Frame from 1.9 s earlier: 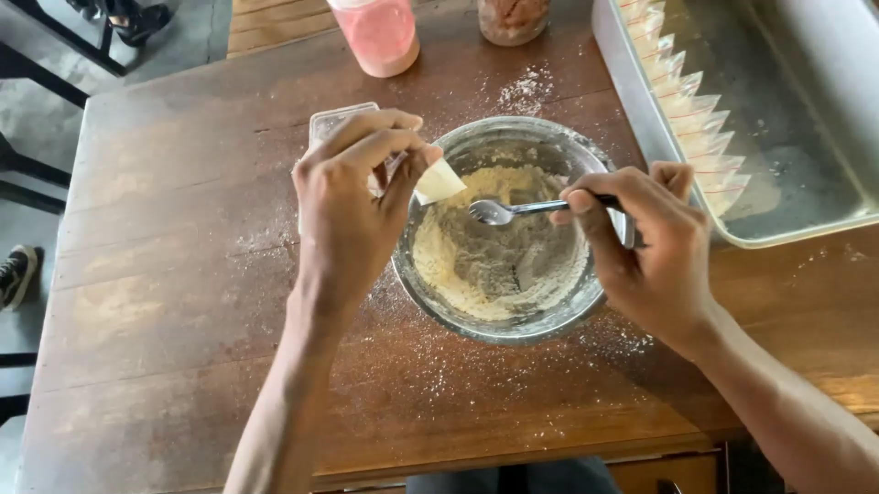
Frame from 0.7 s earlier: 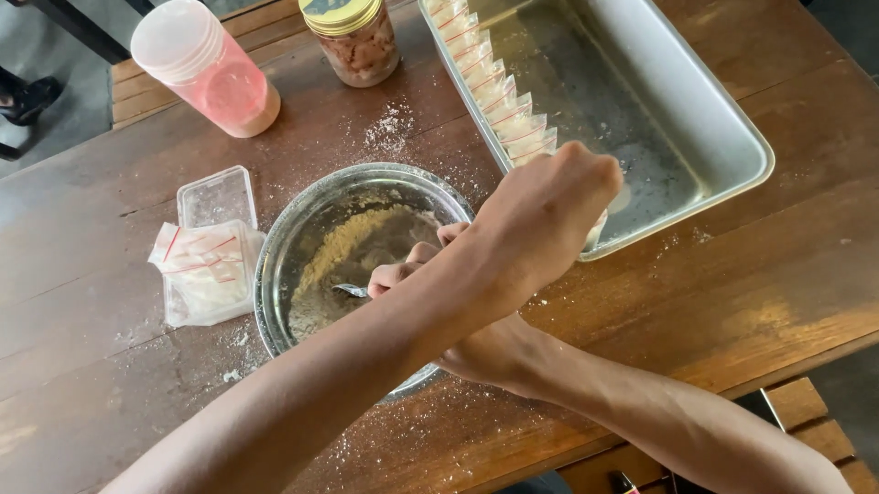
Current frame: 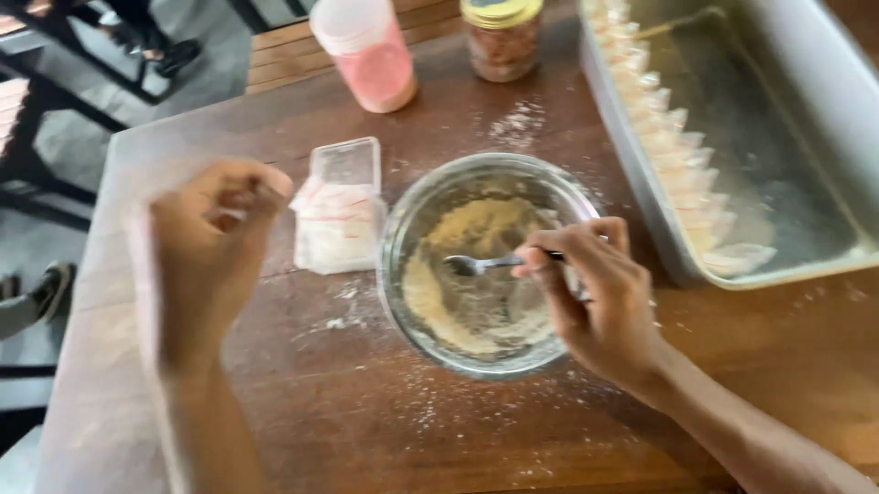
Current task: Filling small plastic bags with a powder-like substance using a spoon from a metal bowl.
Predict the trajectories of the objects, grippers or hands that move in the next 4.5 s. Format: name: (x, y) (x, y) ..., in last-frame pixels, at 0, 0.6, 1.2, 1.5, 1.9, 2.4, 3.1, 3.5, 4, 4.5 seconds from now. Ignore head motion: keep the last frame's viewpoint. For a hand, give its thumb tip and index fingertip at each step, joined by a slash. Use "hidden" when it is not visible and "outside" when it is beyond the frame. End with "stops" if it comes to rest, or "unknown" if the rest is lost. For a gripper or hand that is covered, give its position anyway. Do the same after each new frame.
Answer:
black plastic spork: (505, 261) (492, 260) (499, 253) (572, 219) (541, 236) (547, 235) (525, 232) (527, 228) (505, 264) (541, 223)
small clear zip bag: hidden hidden (311, 220) (374, 207) (408, 229) (407, 234) (413, 243) (413, 242) (402, 232) (402, 234)
left hand: (280, 183)/(287, 185) (343, 226)/(304, 217) (331, 234)/(295, 208) (391, 233)/(341, 195) (427, 249)/(388, 219) (427, 253)/(391, 217) (439, 262)/(398, 211) (434, 263)/(397, 213) (422, 252)/(378, 214) (420, 252)/(382, 211)
right hand: (530, 262)/(522, 260) (526, 252)/(521, 251) (536, 243)/(536, 241) (610, 199)/(607, 205) (567, 216)/(564, 221) (582, 208)/(572, 216) (585, 233)/(581, 228) (588, 230)/(583, 226) (526, 239)/(525, 249) (601, 210)/(589, 212)

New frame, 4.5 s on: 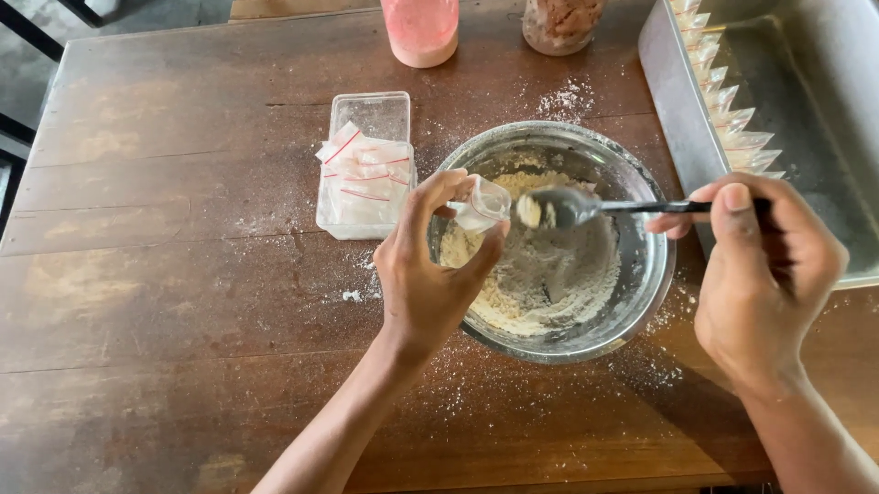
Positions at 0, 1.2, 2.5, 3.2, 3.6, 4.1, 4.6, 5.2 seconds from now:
black plastic spork: (637, 207) (640, 203) (639, 202) (581, 232) (607, 217) (615, 209) (571, 254) (596, 216)
right hand: (719, 196)/(701, 199) (722, 196)/(697, 196) (720, 198)/(695, 204) (618, 223)/(607, 219) (661, 201)/(636, 207) (693, 220)/(671, 224) (608, 235)/(589, 241) (662, 227)/(645, 217)

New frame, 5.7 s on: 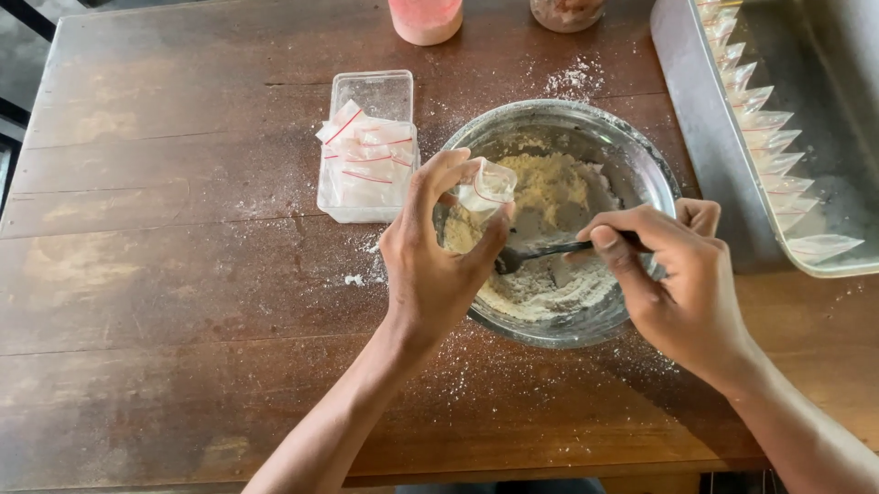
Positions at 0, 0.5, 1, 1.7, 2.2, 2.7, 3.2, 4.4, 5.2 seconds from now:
black plastic spork: (563, 248) (657, 188) (613, 205) (657, 182) (621, 210) (636, 211) (637, 195) (640, 198) (646, 191)
right hand: (594, 241)/(580, 242) (743, 180)/(719, 189) (677, 195)/(657, 214) (749, 181)/(726, 182) (686, 194)/(667, 213) (718, 193)/(697, 199) (729, 208)/(713, 204) (730, 197)/(710, 200) (746, 191)/(723, 190)

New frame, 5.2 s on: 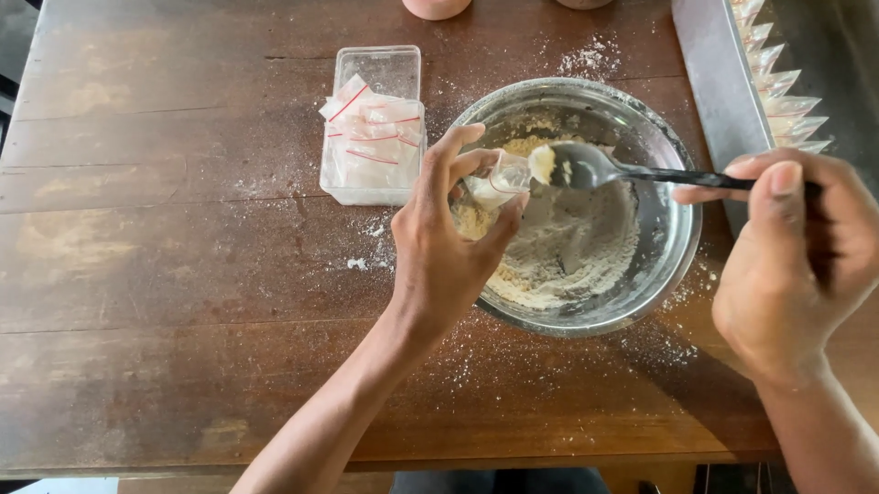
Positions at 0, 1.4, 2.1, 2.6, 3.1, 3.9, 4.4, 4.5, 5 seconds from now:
black plastic spork: (670, 176) (652, 177) (651, 199) (673, 184) (614, 218) (643, 197) (648, 204) (668, 188) (661, 193)
right hand: (781, 177)/(754, 176) (752, 187)/(717, 192) (738, 172)/(719, 177) (785, 182)/(750, 188) (666, 189)/(642, 198) (708, 174)/(687, 203) (727, 179)/(700, 190) (768, 170)/(740, 177) (751, 173)/(718, 181)

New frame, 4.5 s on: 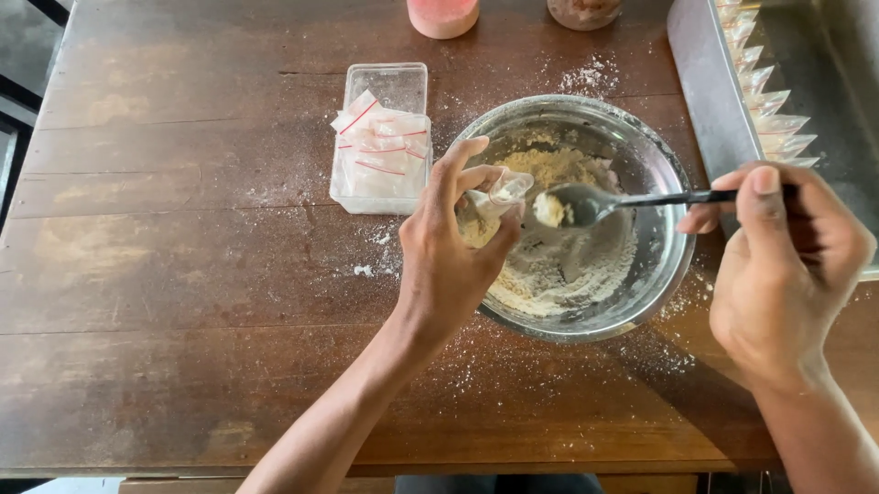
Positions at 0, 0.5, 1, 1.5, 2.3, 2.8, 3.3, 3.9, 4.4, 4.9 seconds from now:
black plastic spork: (662, 199) (655, 204) (630, 220) (651, 188) (667, 191) (658, 205) (638, 218) (644, 205) (608, 232) (628, 193)
right hand: (754, 183)/(729, 190) (738, 186)/(709, 193) (699, 203)/(674, 203) (736, 201)/(713, 201) (759, 185)/(736, 179) (737, 185)/(707, 197) (709, 195)/(684, 200) (701, 183)/(676, 209) (660, 207)/(631, 216) (714, 208)/(695, 197)

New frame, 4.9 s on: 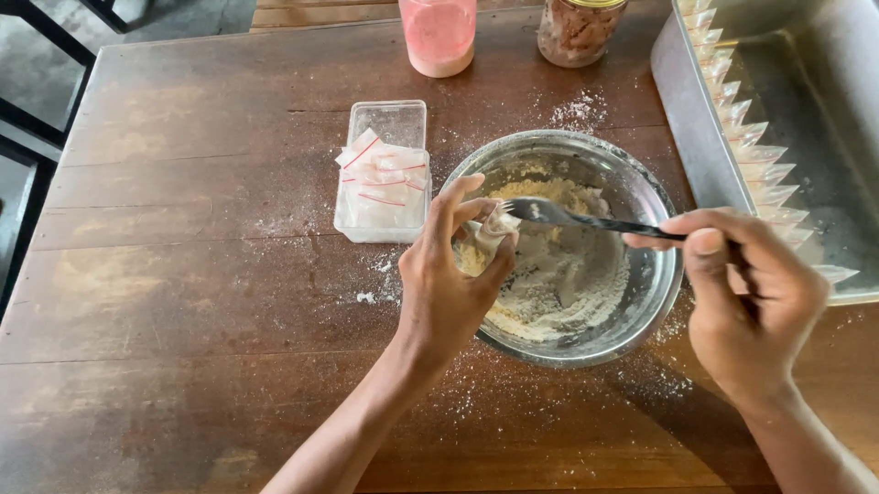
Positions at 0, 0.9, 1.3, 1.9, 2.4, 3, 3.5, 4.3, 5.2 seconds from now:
black plastic spork: (613, 225) (638, 233) (636, 227) (593, 272) (643, 220) (615, 248) (634, 238) (580, 275) (673, 203)
left hand: (515, 238)/(474, 179) (507, 236)/(470, 179) (511, 239)/(470, 179) (511, 236)/(472, 181) (513, 238)/(472, 180) (513, 237)/(476, 182) (515, 238)/(477, 180) (511, 237)/(478, 182) (516, 245)/(506, 225)
right hand: (692, 240)/(675, 228) (715, 225)/(696, 225) (723, 225)/(692, 233) (632, 243)/(614, 261) (730, 217)/(709, 214) (654, 233)/(641, 238) (703, 221)/(685, 224) (619, 250)/(603, 263) (777, 214)/(741, 215)

